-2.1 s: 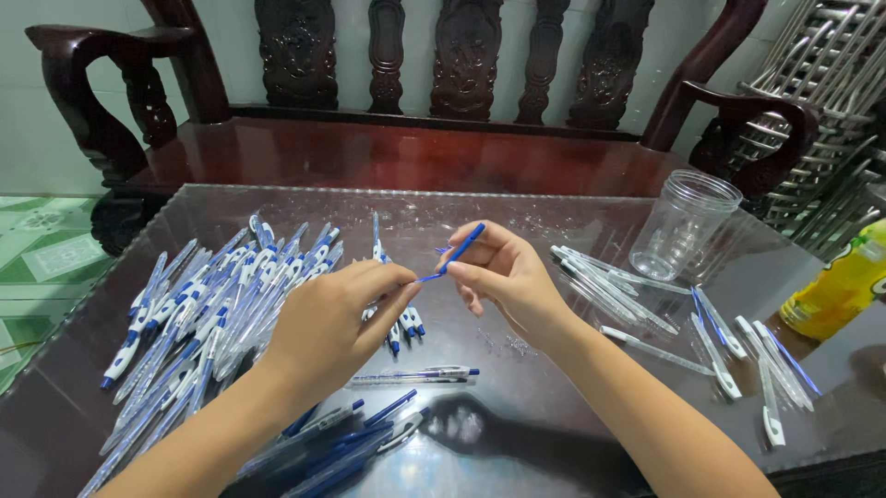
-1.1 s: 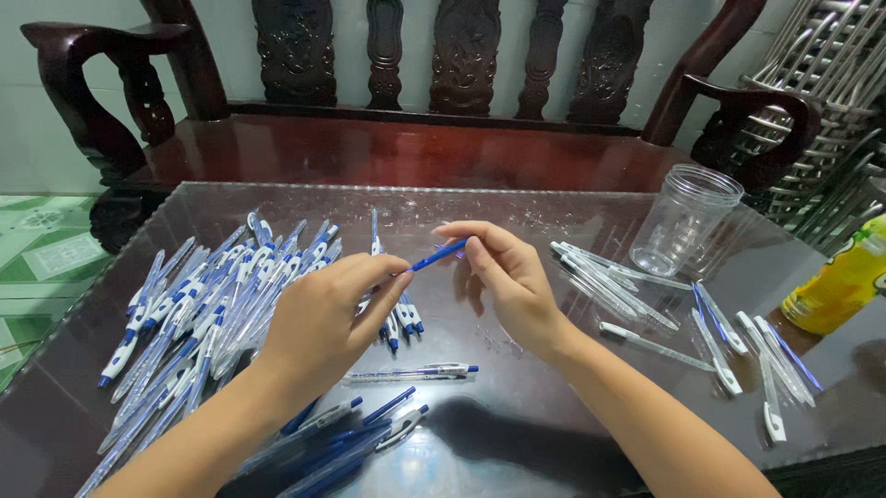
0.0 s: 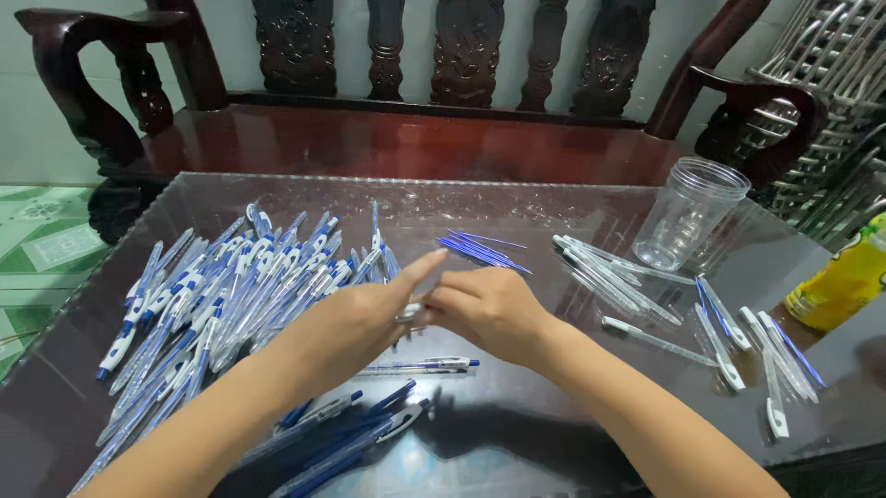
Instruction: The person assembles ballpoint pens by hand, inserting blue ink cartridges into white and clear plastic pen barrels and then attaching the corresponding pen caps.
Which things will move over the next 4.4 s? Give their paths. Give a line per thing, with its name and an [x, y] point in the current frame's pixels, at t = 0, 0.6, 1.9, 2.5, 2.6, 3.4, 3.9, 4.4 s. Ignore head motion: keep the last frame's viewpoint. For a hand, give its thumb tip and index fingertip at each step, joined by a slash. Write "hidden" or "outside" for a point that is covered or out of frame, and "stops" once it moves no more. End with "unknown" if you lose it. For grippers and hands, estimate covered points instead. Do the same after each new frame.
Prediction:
white and clear pen barrel: [407, 313] [402, 304] [248, 216] hidden hidden hidden hidden hidden
white and clear pen barrel: hidden hidden hidden [366, 239] [372, 256] [409, 302] [410, 299] [413, 292]
small metal spring: hidden hidden hidden hidden hidden [468, 317] [437, 275] [427, 276]
left hand: [411, 326]/[441, 261] [414, 325]/[427, 234] [325, 255]/[304, 236] [384, 240]/[398, 275] [395, 258]/[394, 298] [411, 313]/[407, 323] [412, 313]/[408, 321] [421, 302]/[421, 306]
right hand: [421, 312]/[425, 303] [443, 299]/[435, 293] [580, 262]/[579, 257] [450, 323]/[453, 312] [476, 332]/[462, 305] [479, 311]/[468, 304] [444, 265]/[438, 262] [434, 270]/[429, 263]

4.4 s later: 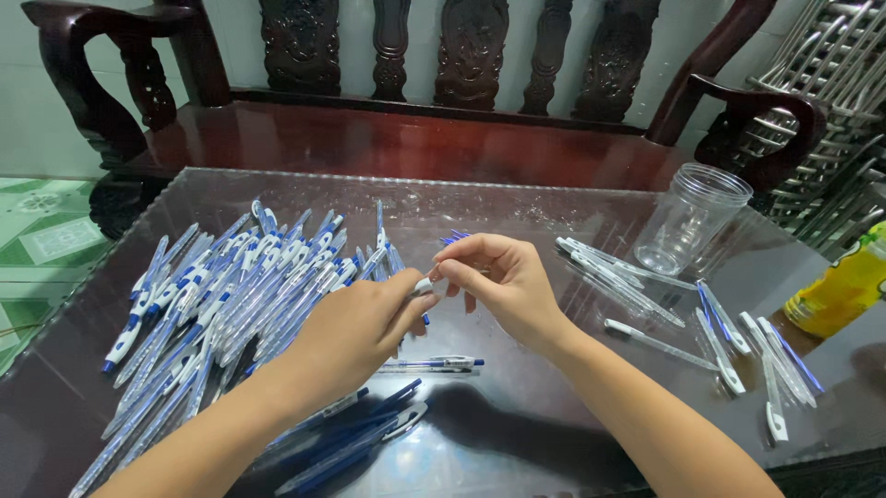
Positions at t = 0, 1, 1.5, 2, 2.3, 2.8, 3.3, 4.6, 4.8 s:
white and clear pen barrel: [419, 288] [418, 286] [419, 285] [418, 283] [418, 289] [342, 246] [354, 247] [377, 278] [379, 278]
blue ink cartridge: hidden hidden [516, 193] [487, 230] [475, 236] [399, 206] [400, 217] [432, 253] [435, 256]
blue tubular pen cap: [396, 396] [396, 396] [396, 396] [396, 396] [396, 396] [396, 396] [391, 340] [486, 223] [484, 223]
left hand: [428, 298]/[427, 303] [426, 297]/[422, 314] [428, 299]/[424, 311] [428, 295]/[429, 305] [437, 298]/[440, 318] [377, 224]/[400, 229] [384, 234]/[393, 245] [408, 275]/[419, 275] [408, 279]/[421, 279]
right hand: [440, 267]/[436, 260] [506, 263]/[503, 260] [477, 232]/[466, 221] [447, 264]/[451, 250] [455, 253]/[433, 262] [398, 360]/[379, 331] [405, 339]/[386, 341] [489, 227]/[473, 220] [484, 229]/[476, 206]

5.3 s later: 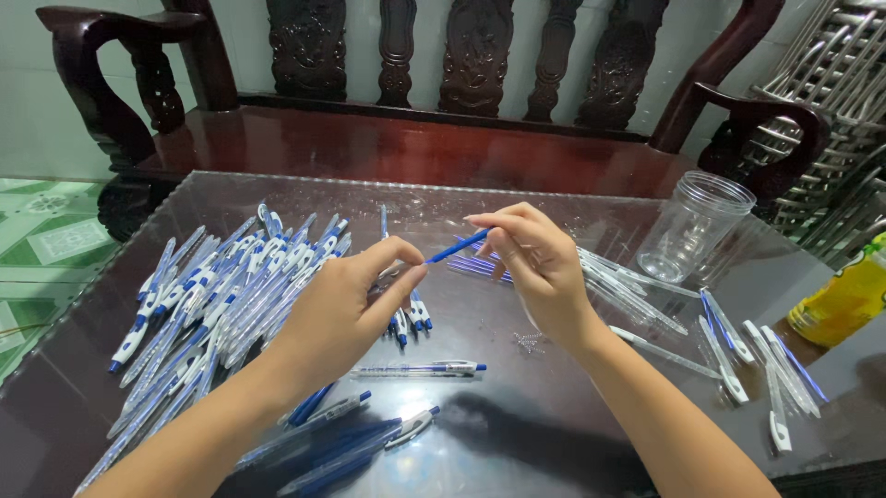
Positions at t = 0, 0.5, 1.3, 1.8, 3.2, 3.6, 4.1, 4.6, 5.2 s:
white and clear pen barrel: [383, 282] [410, 290] hidden hidden hidden hidden hidden hidden hidden
white and clear pen barrel: [664, 354] [664, 354] [664, 354] [637, 345] [407, 282] [409, 281] [405, 277] [413, 276] [428, 271]
blue tubular pen cap: [458, 246] [437, 283] hidden hidden hidden hidden hidden hidden hidden
left hand: [414, 278]/[426, 278] [413, 306]/[434, 251] [310, 294]/[338, 239] [334, 271]/[336, 263] [419, 295]/[426, 299] [419, 293]/[428, 292] [418, 292]/[431, 281] [426, 294]/[439, 291] [426, 291]/[440, 296]
right hand: [495, 231]/[472, 224] [446, 280]/[436, 277] [592, 274]/[588, 272] [631, 346]/[615, 318] [459, 267]/[450, 258] [455, 263]/[447, 256] [456, 265]/[447, 256] [456, 266]/[447, 252] [494, 286]/[477, 276]

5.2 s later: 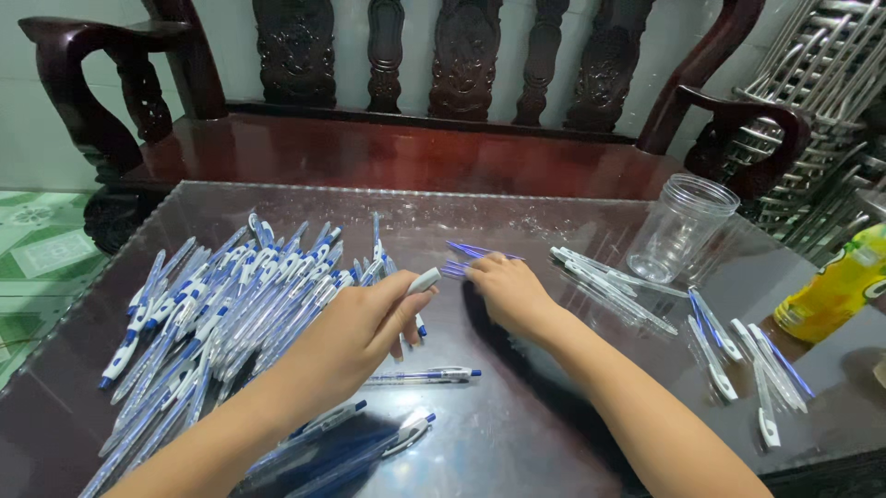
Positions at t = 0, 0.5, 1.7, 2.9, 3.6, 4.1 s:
white and clear pen barrel: [421, 282] [422, 288] [413, 285] [320, 238] [355, 264] [370, 278]
blue ink cartridge: hidden [458, 288] [485, 234] [372, 206] [415, 236] [427, 250]
blue tubular pen cap: hidden hidden hidden hidden [485, 206] [462, 228]
left hand: [420, 298]/[434, 302] [419, 306]/[430, 303] [415, 301]/[422, 307] [354, 222]/[354, 242] [392, 259]/[396, 260] [405, 271]/[410, 277]
right hand: [487, 290]/[470, 280] [476, 285]/[475, 281] [491, 227]/[485, 228] [318, 412]/[317, 407] [482, 214]/[477, 198] [462, 232]/[465, 210]

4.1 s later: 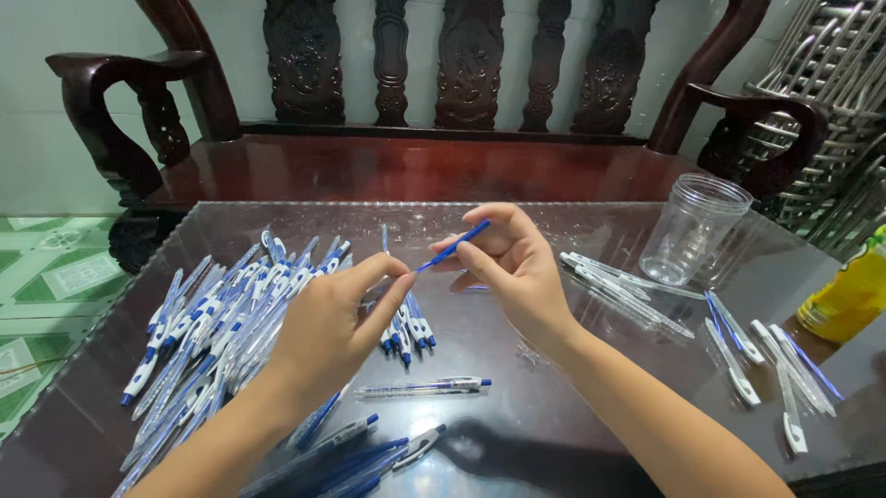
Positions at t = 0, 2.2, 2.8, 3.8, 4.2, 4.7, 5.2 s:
white and clear pen barrel: [662, 286] [662, 286] [645, 277] [394, 270] [409, 295] [411, 300] [416, 306]
blue ink cartridge: [484, 290] [484, 290] [484, 290] [472, 288] [494, 281] [522, 316] [511, 251]
small metal spring: hidden hidden hidden hidden hidden [528, 346] [475, 273]
left hand: [407, 286]/[412, 291] [342, 315]/[342, 292] [391, 311]/[386, 293] [402, 285]/[408, 276] [409, 310]/[416, 304] stops
right hand: [462, 245]/[465, 223] [626, 487]/[598, 456] [666, 276]/[652, 276] [495, 300]/[485, 289] [513, 282]/[506, 274] [533, 349]/[530, 339] [480, 272]/[479, 264]

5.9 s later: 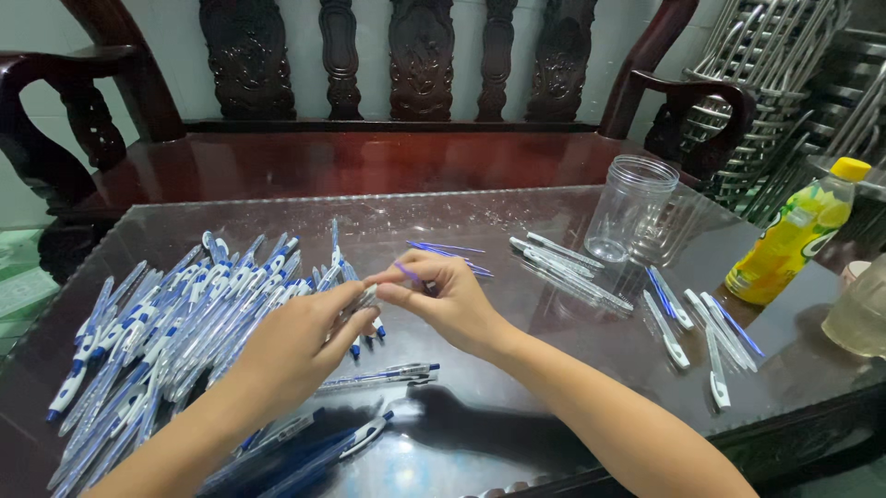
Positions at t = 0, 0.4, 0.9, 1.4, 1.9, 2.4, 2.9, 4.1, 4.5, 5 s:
white and clear pen barrel: [357, 303] [366, 307] [370, 310] [328, 294] [304, 279] [308, 294] [309, 296] [316, 309] [312, 306] [304, 296]
blue ink cartridge: [414, 278] [454, 246] [440, 258] [373, 250] [351, 239] [361, 265] [365, 268] [380, 278] [371, 278] hidden
blue tubular pen cap: hidden hidden hidden [320, 445] [319, 433] [380, 297] [401, 257] [419, 249] [407, 261] [379, 260]
left hand: [374, 314]/[390, 287] [381, 319]/[382, 307] [387, 325]/[392, 311] [356, 283]/[377, 277] [343, 266]/[347, 278] [344, 286]/[356, 287] [345, 290]/[359, 286] [355, 303]/[372, 297] [354, 299]/[370, 293] [338, 294]/[354, 285]
right hand: [378, 290]/[366, 277] [458, 216]/[416, 251] [433, 236]/[427, 264] [374, 310]/[352, 279] [338, 440]/[339, 425] [408, 292]/[397, 286] [425, 252]/[415, 250] [404, 260]/[406, 253] [448, 227]/[392, 257] [408, 260]/[402, 240]

